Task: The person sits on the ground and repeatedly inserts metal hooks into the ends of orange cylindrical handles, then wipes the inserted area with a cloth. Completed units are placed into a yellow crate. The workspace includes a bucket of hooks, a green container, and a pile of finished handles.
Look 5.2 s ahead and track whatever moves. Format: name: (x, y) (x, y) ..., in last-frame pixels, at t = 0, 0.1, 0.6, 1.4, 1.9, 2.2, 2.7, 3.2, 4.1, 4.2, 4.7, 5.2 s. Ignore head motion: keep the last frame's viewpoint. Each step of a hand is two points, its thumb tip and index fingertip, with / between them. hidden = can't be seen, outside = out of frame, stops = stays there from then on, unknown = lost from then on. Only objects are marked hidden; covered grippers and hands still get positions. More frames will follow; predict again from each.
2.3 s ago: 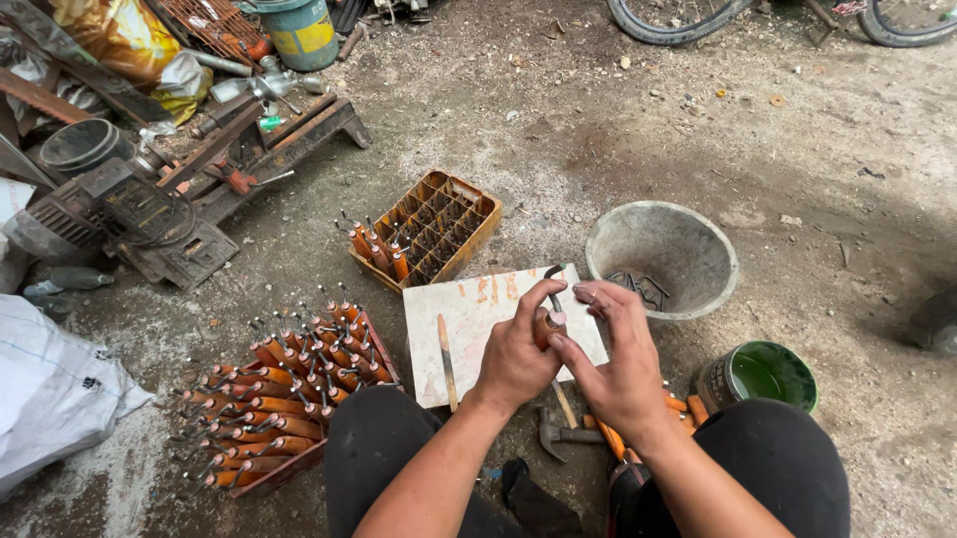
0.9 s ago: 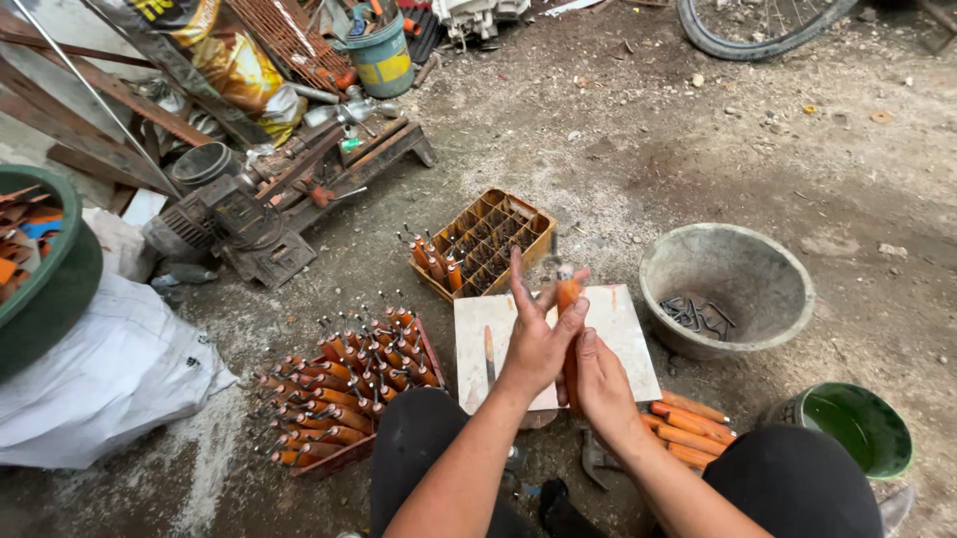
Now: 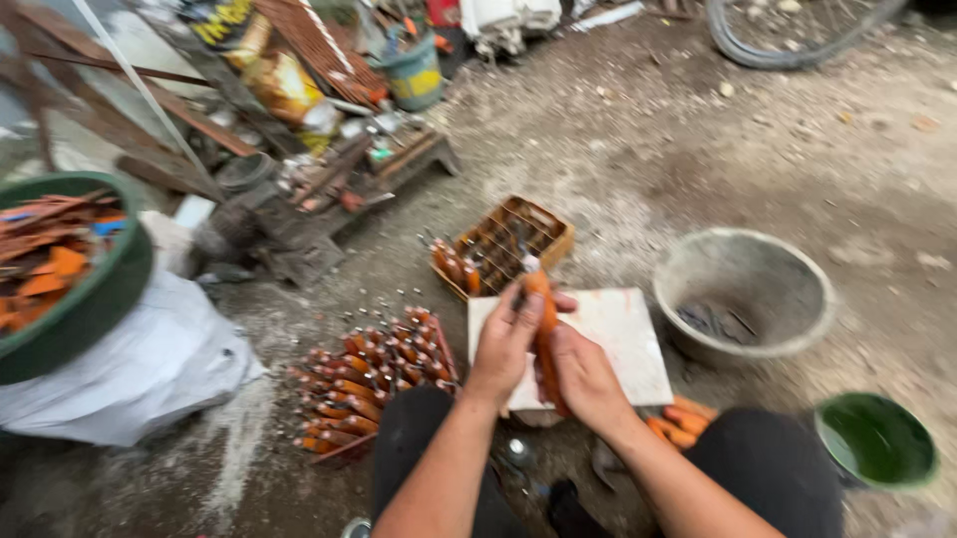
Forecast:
orange handle with metal hook: (544, 317) (521, 329) (487, 334) (503, 347) (558, 338) (579, 342) (600, 345) (593, 350) (557, 340) (561, 337) (592, 353) (597, 357)
dark cloth: (570, 508) (570, 508) (587, 528) (555, 518) (631, 346) (601, 379) (614, 322) (611, 337) outside stops
left hand: (533, 296)/(548, 280) (509, 292)/(526, 281) (502, 336)/(446, 292) (525, 343)/(484, 298) (583, 335)/(548, 284) (603, 337)/(568, 286) (625, 348)/(587, 300) (619, 349)/(588, 303) (584, 338)/(554, 285) (586, 339)/(558, 285) (620, 358)/(593, 300) (621, 366)/(598, 301)
right hand: (557, 325)/(541, 350) (561, 325)/(551, 334) (600, 520)/(601, 513) (556, 484)/(563, 483) (663, 355)/(654, 343) (622, 368)/(624, 335) (599, 357)/(615, 335) (612, 357)/(619, 349) (593, 435)/(608, 427) (618, 393)/(632, 371) (591, 390)/(624, 323) (600, 385)/(629, 323)

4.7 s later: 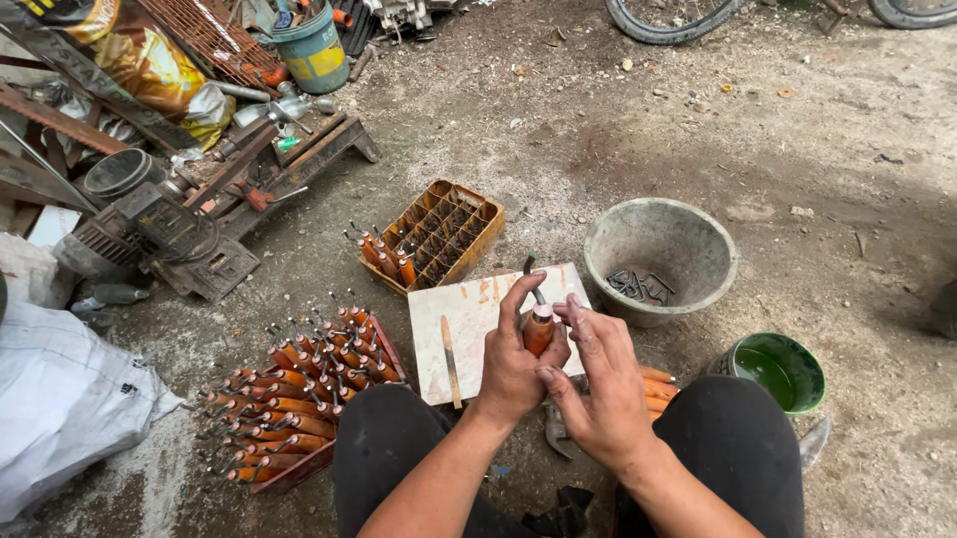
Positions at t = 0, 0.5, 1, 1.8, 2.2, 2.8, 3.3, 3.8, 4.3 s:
orange handle with metal hook: (538, 332) (543, 335) (509, 314) (420, 216) (393, 243) (406, 266) (404, 263) (403, 265) (411, 262)
left hand: (565, 333)/(535, 277) (567, 342)/(540, 278) (532, 310)/(471, 258) (435, 221)/(409, 204) (398, 249)/(385, 233) (409, 277)/(404, 260) (408, 269)/(399, 258) (406, 271)/(394, 256) (386, 249)/(376, 242)
right hand: (540, 369)/(569, 298) (548, 363)/(573, 298) (536, 359)/(537, 335) (538, 311)/(559, 262) (554, 319)/(569, 277) (549, 332)/(565, 295) (548, 339)/(561, 305) (544, 332)/(557, 297) (551, 327)/(563, 292)

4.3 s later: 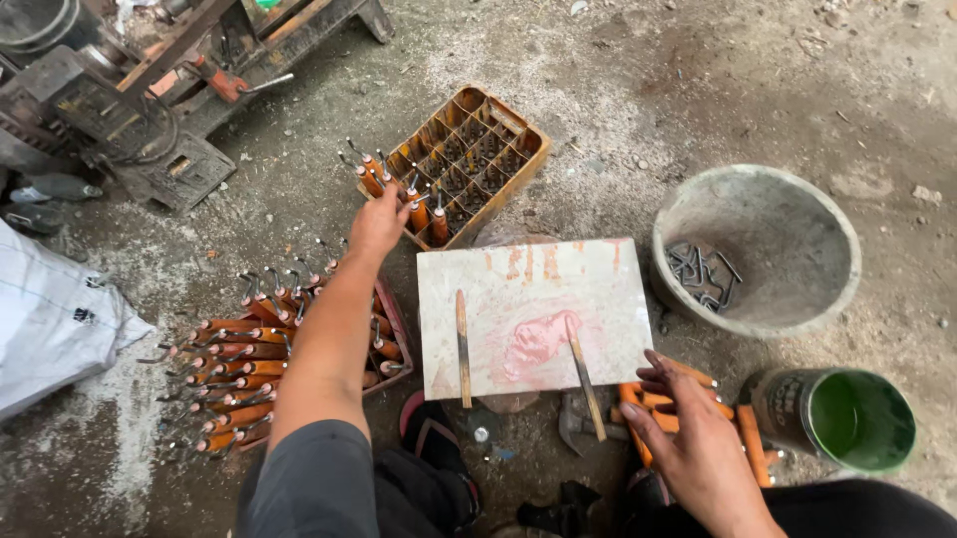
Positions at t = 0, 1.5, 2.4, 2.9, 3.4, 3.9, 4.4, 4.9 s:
orange cylindrical handle: hidden hidden hidden outside (723, 521) (732, 522) outside outside
left hand: (409, 208)/(396, 196) (437, 220)/(424, 223) (404, 234)/(366, 219) (428, 408)/(412, 361) (603, 469)/(599, 420) (629, 442)/(623, 394) (685, 485)/(680, 432) outside/(747, 522)
right hand: (629, 414)/(652, 359) (826, 411)/(811, 417) outside outside (719, 524)/(735, 527) (751, 514)/(734, 516) outside outside

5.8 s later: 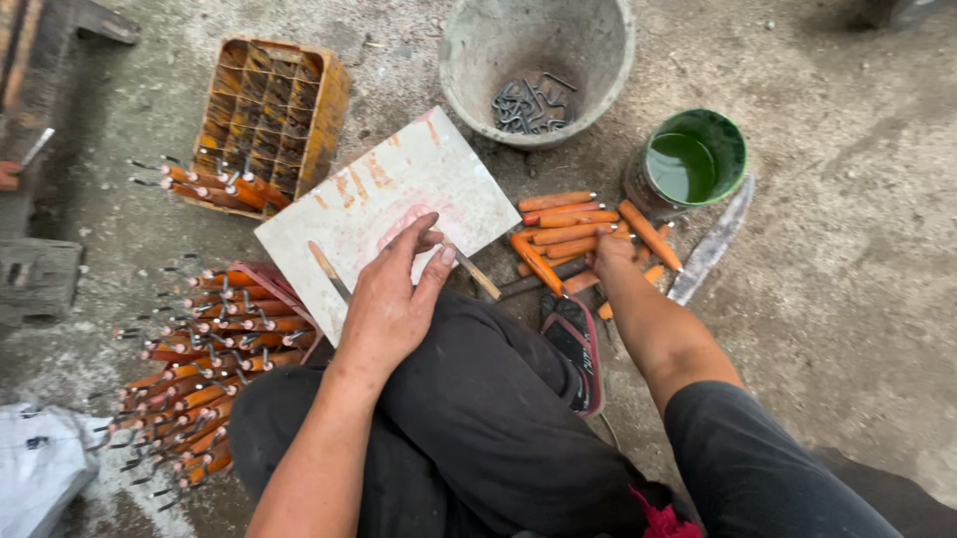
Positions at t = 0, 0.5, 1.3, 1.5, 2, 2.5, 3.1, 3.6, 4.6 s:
orange cylindrical handle: (607, 244) (594, 246) (363, 248) (303, 256) (260, 273) (286, 282) (285, 258) (294, 223) (307, 229)
bent metal hook: hidden hidden hidden hidden hidden hidden (533, 22) (475, 20) (413, 237)
left hand: (449, 249)/(432, 212) (481, 233)/(472, 204) (239, 218)/(296, 199) (205, 219)/(242, 217) (208, 246)/(196, 244) (271, 255)/(260, 251) (268, 231)/(251, 225) (249, 245)/(232, 223) (283, 252)/(265, 236)
right hand: (600, 221)/(600, 235) (620, 225)/(589, 210) (461, 404)/(489, 401) (473, 398)/(504, 367) (475, 193)/(482, 187) (533, 74)/(536, 64) (526, 45)/(535, 35) outside/(470, 2) (426, 237)/(434, 234)

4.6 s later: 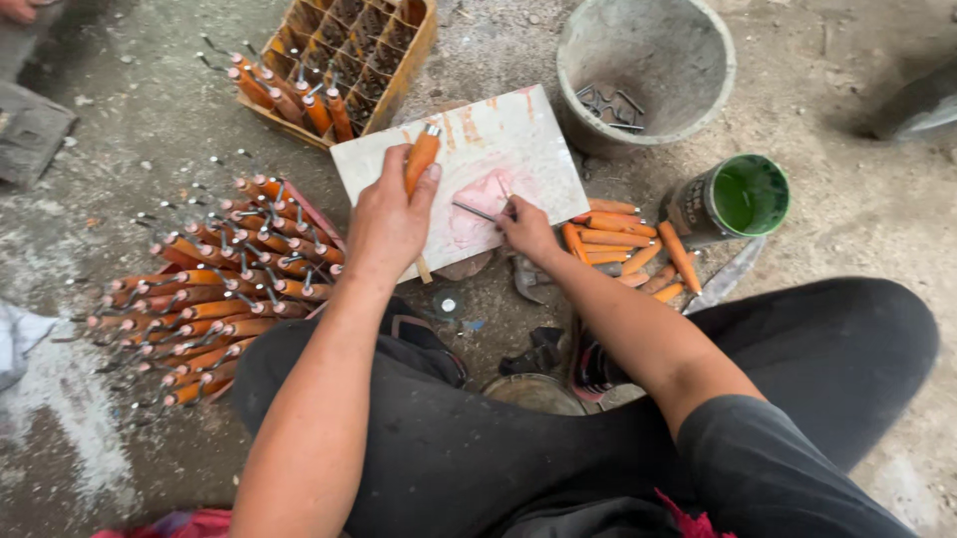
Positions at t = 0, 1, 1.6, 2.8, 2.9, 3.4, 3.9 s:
orange cylindrical handle: (420, 163) (423, 163) (431, 160) (441, 170) stops
bent metal hook: (481, 214) (503, 226) (488, 223) (484, 237) (482, 238) (491, 230) (493, 219)
left hand: (432, 169)/(410, 149) (434, 170)/(410, 151) (446, 168)/(423, 145) (456, 179)/(434, 158) (458, 180)/(434, 158) (456, 180)/(433, 160) (453, 193)/(430, 169)
right hand: (495, 218)/(503, 218) (517, 219)/(525, 223) (501, 231)/(502, 242) (506, 239)/(506, 253) (511, 237)/(512, 249) (499, 244)/(506, 250) (501, 237)/(506, 237)

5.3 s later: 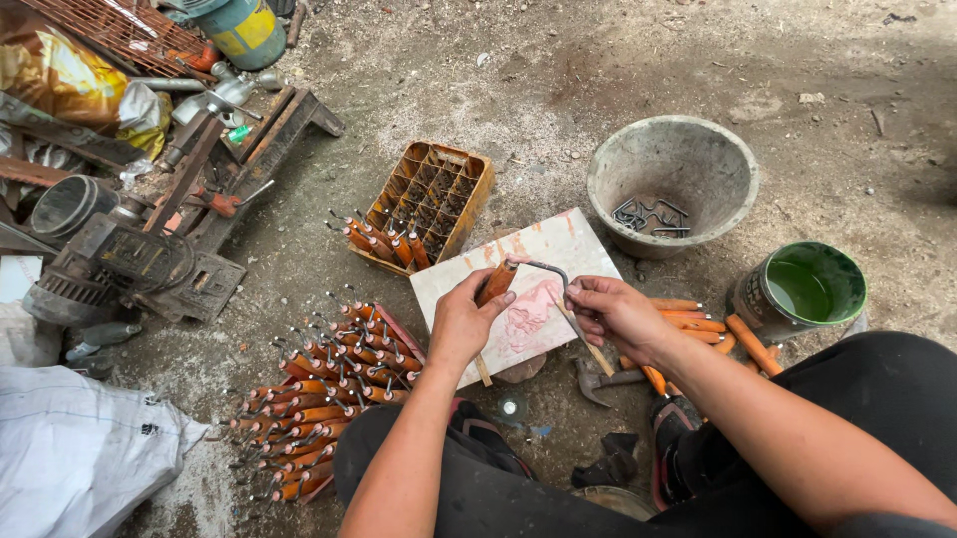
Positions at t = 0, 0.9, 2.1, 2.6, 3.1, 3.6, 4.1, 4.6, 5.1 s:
orange cylindrical handle: (495, 284) (497, 302) (488, 334) (484, 329) (485, 322) (449, 310) (462, 296) (477, 290) (503, 280)
bent metal hook: (550, 269) (570, 268) (532, 305) (542, 289) (531, 302) (540, 320) (536, 354) (533, 274) (534, 266)
left hand: (512, 297)/(494, 274) (506, 321)/(498, 287) (483, 318)/(498, 318) (479, 322)/(490, 315) (478, 313)/(488, 315) (443, 305)/(434, 318) (466, 308)/(454, 293) (486, 304)/(472, 285) (516, 294)/(499, 272)
right hand: (571, 290)/(572, 308) (591, 294)/(606, 286) (539, 323)/(547, 314) (560, 308)/(573, 300) (541, 317)/(545, 312) (554, 329)/(555, 343) (548, 363)/(554, 378) (556, 287)/(563, 311) (554, 287)/(556, 309)

